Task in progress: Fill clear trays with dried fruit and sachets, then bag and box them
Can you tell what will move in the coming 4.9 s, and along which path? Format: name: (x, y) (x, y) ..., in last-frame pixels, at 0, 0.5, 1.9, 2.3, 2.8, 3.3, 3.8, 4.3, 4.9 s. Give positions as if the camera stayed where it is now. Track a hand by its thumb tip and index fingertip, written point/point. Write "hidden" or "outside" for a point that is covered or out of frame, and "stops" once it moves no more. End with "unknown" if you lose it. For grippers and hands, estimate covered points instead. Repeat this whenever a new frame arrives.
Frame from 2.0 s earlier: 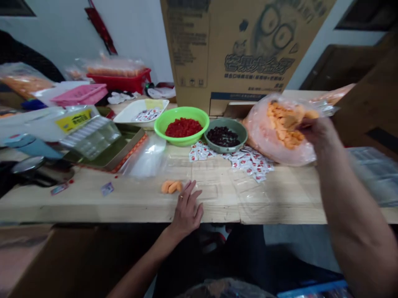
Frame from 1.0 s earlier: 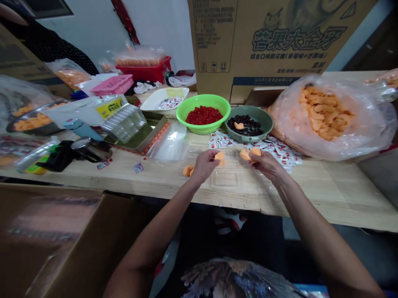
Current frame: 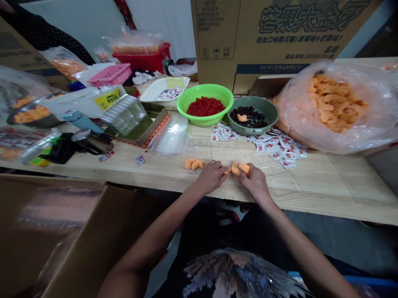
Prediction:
handful of orange slices: (240, 169) (237, 171) (224, 169) stops
single orange slice: (242, 118) (242, 118) (242, 118) (242, 118) (242, 118) (255, 127) (278, 144) (270, 173) (280, 179)
pair of orange slices: hidden hidden (273, 170) (278, 182) (271, 181) (273, 183) stops
left hand: (226, 174)/(228, 171) (225, 171)/(226, 172) (278, 170)/(274, 163) (277, 182)/(282, 181) (276, 201)/(281, 187) (239, 178)/(246, 173) (265, 189)/(271, 184) (268, 191)/(272, 186) (273, 177)/(272, 173)
right hand: (243, 172)/(241, 171) (247, 176)/(236, 167) (308, 168)/(305, 162) (301, 185)/(291, 184) (298, 160)/(289, 159) unknown

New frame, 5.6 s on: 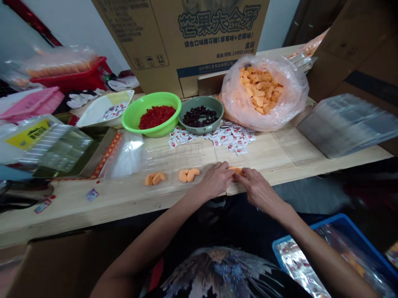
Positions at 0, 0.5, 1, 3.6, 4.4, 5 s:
pair of orange slices: (236, 171) (238, 174) (239, 172) hidden (244, 173) (244, 173)
white and red sachet: hidden hidden hidden (157, 153) (144, 171) hidden
left hand: (231, 176)/(232, 176) (234, 178)/(234, 172) (242, 192)/(239, 175) (164, 155)/(164, 151) (140, 172)/(143, 178) (159, 185)/(161, 175)

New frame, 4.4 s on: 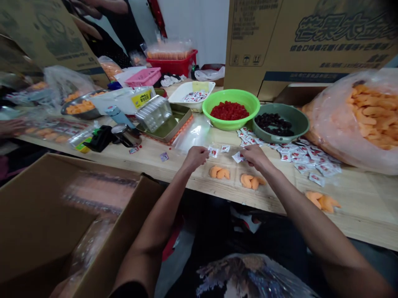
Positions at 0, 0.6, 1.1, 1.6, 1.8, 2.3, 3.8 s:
white and red sachet: hidden (231, 161) (231, 158) (242, 155) (248, 164) (246, 162) (246, 162)
white and red sachet: (238, 156) hidden hidden (268, 162) (261, 168) (269, 160) (261, 162)
left hand: (209, 152)/(209, 158) (219, 170)/(221, 162) (229, 152)/(232, 146) (240, 155)/(242, 151) (249, 169)/(247, 161) (240, 171)/(237, 158) (262, 162)/(258, 158)
right hand: (239, 153)/(240, 155) (241, 155)/(239, 154) (233, 162)/(232, 157) (268, 167)/(274, 167) (271, 162)/(271, 159) (267, 171)/(263, 165) (356, 174)/(348, 167)

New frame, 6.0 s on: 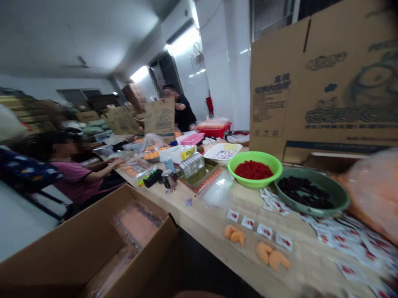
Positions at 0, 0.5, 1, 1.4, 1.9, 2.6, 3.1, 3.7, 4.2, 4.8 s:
clear plastic tray: (358, 277) (358, 277) (358, 277) (358, 277) (358, 277) outside outside outside outside outside
white and red sachet: (349, 272) (349, 272) (349, 272) (349, 272) hidden hidden (335, 293) (336, 297) (330, 295) (332, 292)
white and red sachet: hidden outside outside outside (374, 290) outside outside outside outside outside

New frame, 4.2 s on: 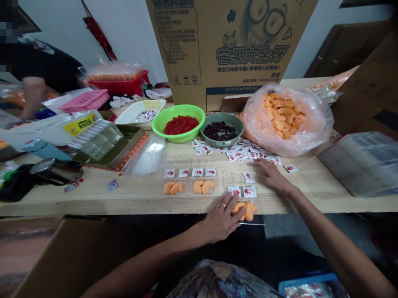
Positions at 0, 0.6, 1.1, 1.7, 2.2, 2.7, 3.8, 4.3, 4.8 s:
clear plastic tray: (243, 195) (243, 194) (238, 178) stops
pair of orange slices: (246, 211) (247, 208) (245, 191) (241, 192) stops
white and red sachet: (234, 191) (235, 189) (231, 175) stops
white and red sachet: (249, 191) (251, 189) (245, 175) stops
handful of dark dried fruit: hidden hidden hidden hidden hidden (223, 130) (190, 160) (185, 165) (210, 154)
left hand: (237, 226)/(244, 209) (239, 223)/(245, 206) (247, 211)/(246, 187) (217, 209)/(220, 192) (207, 204)/(211, 190) (181, 186)/(179, 173) (177, 166)/(177, 167) (176, 166)/(179, 167) (183, 165)/(183, 164)
right hand: (260, 175)/(252, 167) (265, 166)/(266, 158) (236, 158)/(231, 149) (215, 140)/(212, 131) (213, 142)/(213, 133) (220, 126)/(220, 128) (190, 160)/(189, 162) (189, 171)/(188, 168) (210, 157)/(210, 157)

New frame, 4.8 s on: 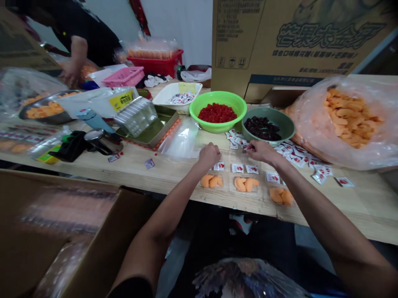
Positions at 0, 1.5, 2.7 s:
handful of dark dried fruit: (250, 148) (297, 160) (286, 166)
left hand: (218, 154)/(217, 153) (265, 139)/(263, 140) (278, 163)/(277, 166)
right hand: (250, 151)/(249, 151) (302, 166)/(292, 160) (292, 169)/(285, 166)

